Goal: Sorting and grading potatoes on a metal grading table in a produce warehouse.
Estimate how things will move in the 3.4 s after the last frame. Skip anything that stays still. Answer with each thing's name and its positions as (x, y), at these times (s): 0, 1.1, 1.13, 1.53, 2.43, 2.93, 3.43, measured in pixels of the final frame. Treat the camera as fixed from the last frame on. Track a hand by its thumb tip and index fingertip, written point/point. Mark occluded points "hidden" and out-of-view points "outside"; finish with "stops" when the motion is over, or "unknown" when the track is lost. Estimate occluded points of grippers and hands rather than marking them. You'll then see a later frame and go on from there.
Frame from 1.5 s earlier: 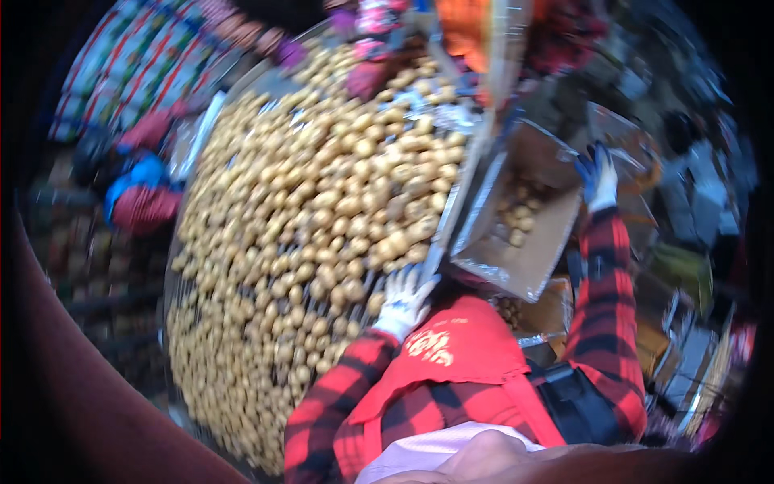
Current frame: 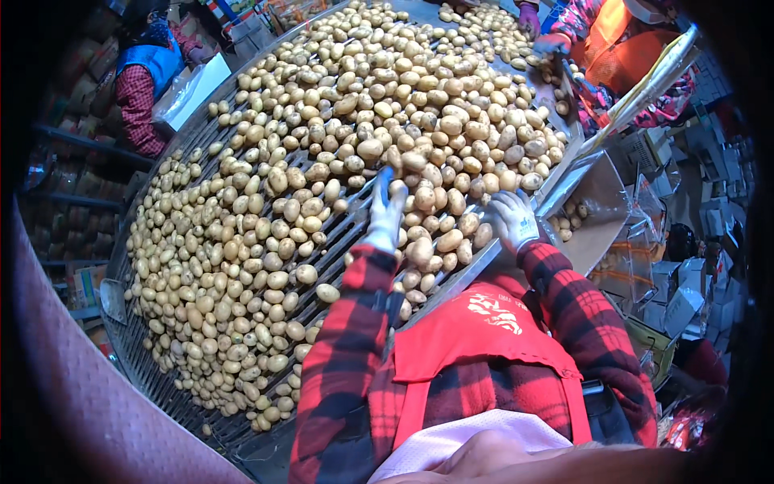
heap of yellow potatoes: (417, 181) (416, 112) (415, 108) (402, 79) (411, 102) (407, 105) (357, 135)
left hand: (406, 193)/(386, 173) (398, 169)/(398, 136) (397, 161)/(399, 128) (391, 101)/(378, 79) (411, 237)/(398, 216) (305, 270)/(280, 267) (282, 192)/(270, 194)
right hand: (496, 219)/(491, 202) (430, 149)/(411, 133) (429, 139)/(409, 124) (436, 55)/(431, 42) (486, 108)/(481, 96) (537, 211)/(538, 188) (490, 223)/(486, 206)

